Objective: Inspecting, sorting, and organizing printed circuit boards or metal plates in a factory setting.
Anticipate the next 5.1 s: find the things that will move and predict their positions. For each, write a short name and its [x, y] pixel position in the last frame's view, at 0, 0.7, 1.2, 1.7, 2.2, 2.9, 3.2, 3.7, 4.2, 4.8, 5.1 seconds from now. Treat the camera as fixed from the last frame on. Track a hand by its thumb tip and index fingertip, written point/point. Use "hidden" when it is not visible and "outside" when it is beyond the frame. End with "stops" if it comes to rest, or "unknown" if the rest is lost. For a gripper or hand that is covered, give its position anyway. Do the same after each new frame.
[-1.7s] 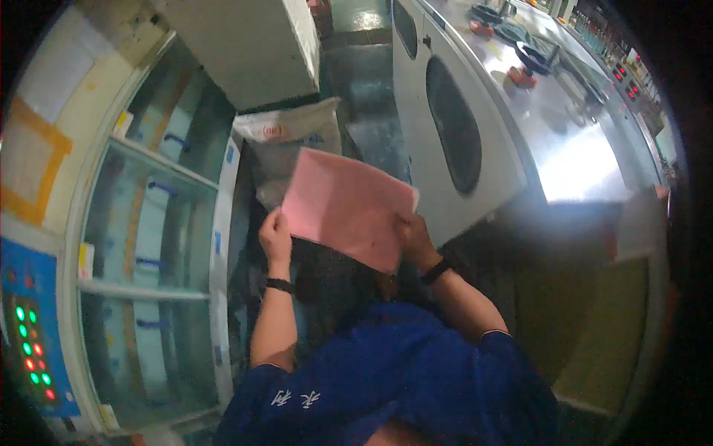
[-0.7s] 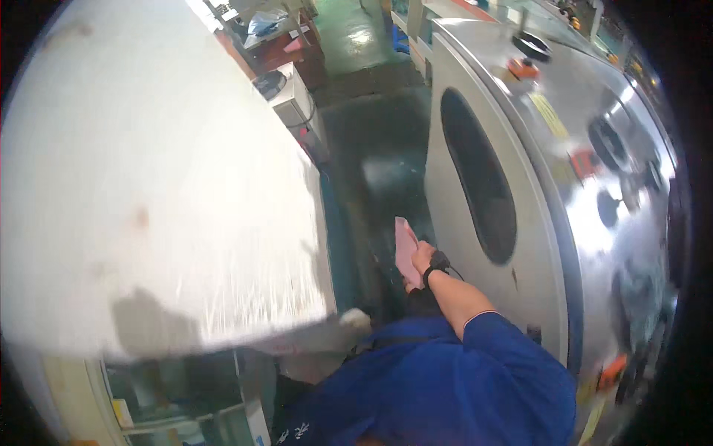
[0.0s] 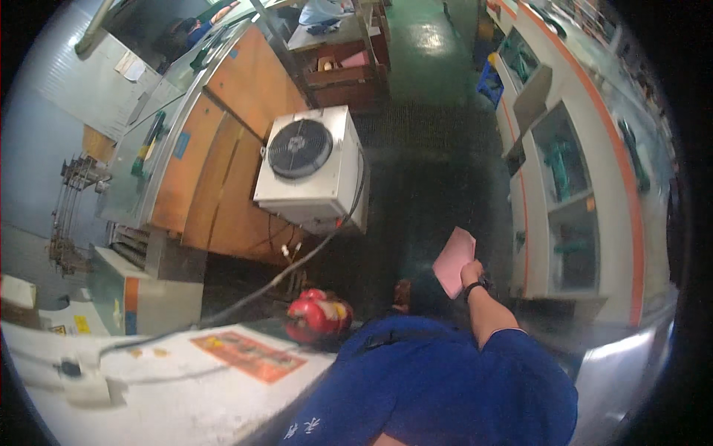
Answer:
stack of pink papers: [455, 260] [459, 86] [443, 4] outside outside hidden hidden hidden hidden hidden hidden
left hand: [343, 353]/[340, 352] [382, 184]/[378, 189] [410, 35]/[411, 39] outside outside outside outside outside outside outside outside
right hand: [476, 266]/[476, 265] [473, 91]/[470, 93] [456, 11]/[452, 12] outside outside outside outside outside stops

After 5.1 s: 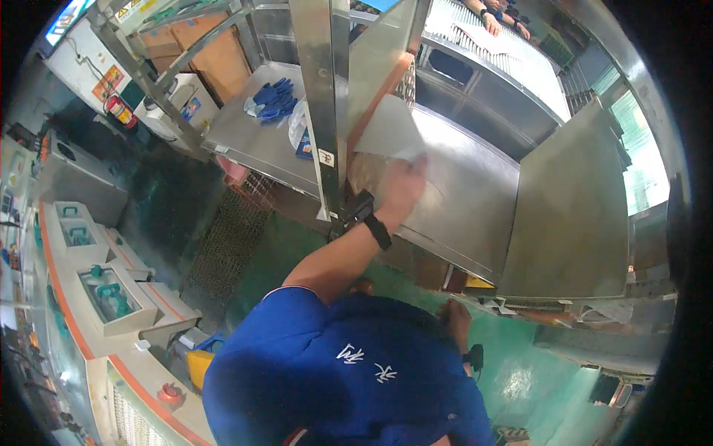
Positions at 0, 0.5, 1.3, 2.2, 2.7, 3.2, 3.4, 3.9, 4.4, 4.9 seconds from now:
white printed paper sheet: [390, 132] [469, 274] [472, 281] [463, 227] [481, 236] stops
left hand: [423, 175]/[422, 167] [447, 261]/[452, 264] [434, 265]/[436, 245] [440, 209]/[439, 212] [439, 207]/[431, 191] [352, 156]/[351, 140] [357, 146]/[344, 127] [377, 171]/[362, 152] [382, 210]/[360, 188] [375, 209]/[348, 190]
right hand: [452, 301]/[447, 302] [490, 297]/[498, 283] [517, 281]/[495, 262] [494, 324]/[485, 320] [483, 336]/[478, 334] [466, 295]/[461, 290] [467, 299]/[461, 296] [466, 293]/[458, 293] [420, 163]/[413, 169] [368, 154]/[365, 122]

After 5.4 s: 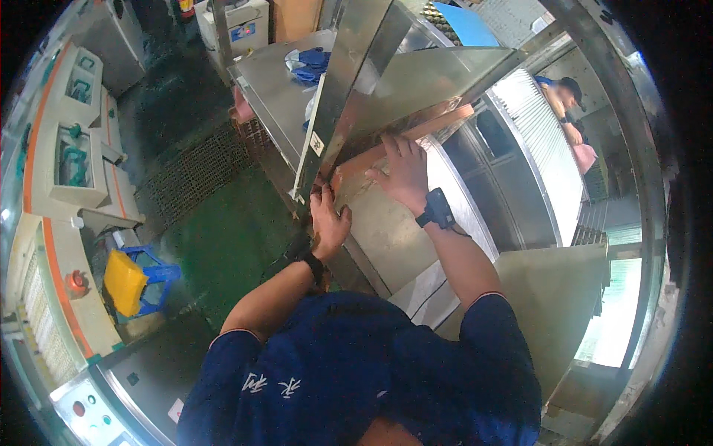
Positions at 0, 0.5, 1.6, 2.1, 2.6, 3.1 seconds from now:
stack of copper circuit boards: [399, 154] [394, 143] [417, 174] [371, 207] [377, 200] [376, 196]
left hand: [346, 211]/[326, 184] [348, 199]/[323, 175] [361, 216]/[354, 201] [303, 257]/[300, 237] [309, 252]/[299, 233] [299, 250]/[288, 235]
right hand: [372, 172]/[387, 136] [369, 167]/[379, 139] [388, 200]/[394, 176] [432, 193]/[440, 176] [466, 155]/[455, 146] [470, 153]/[453, 145]

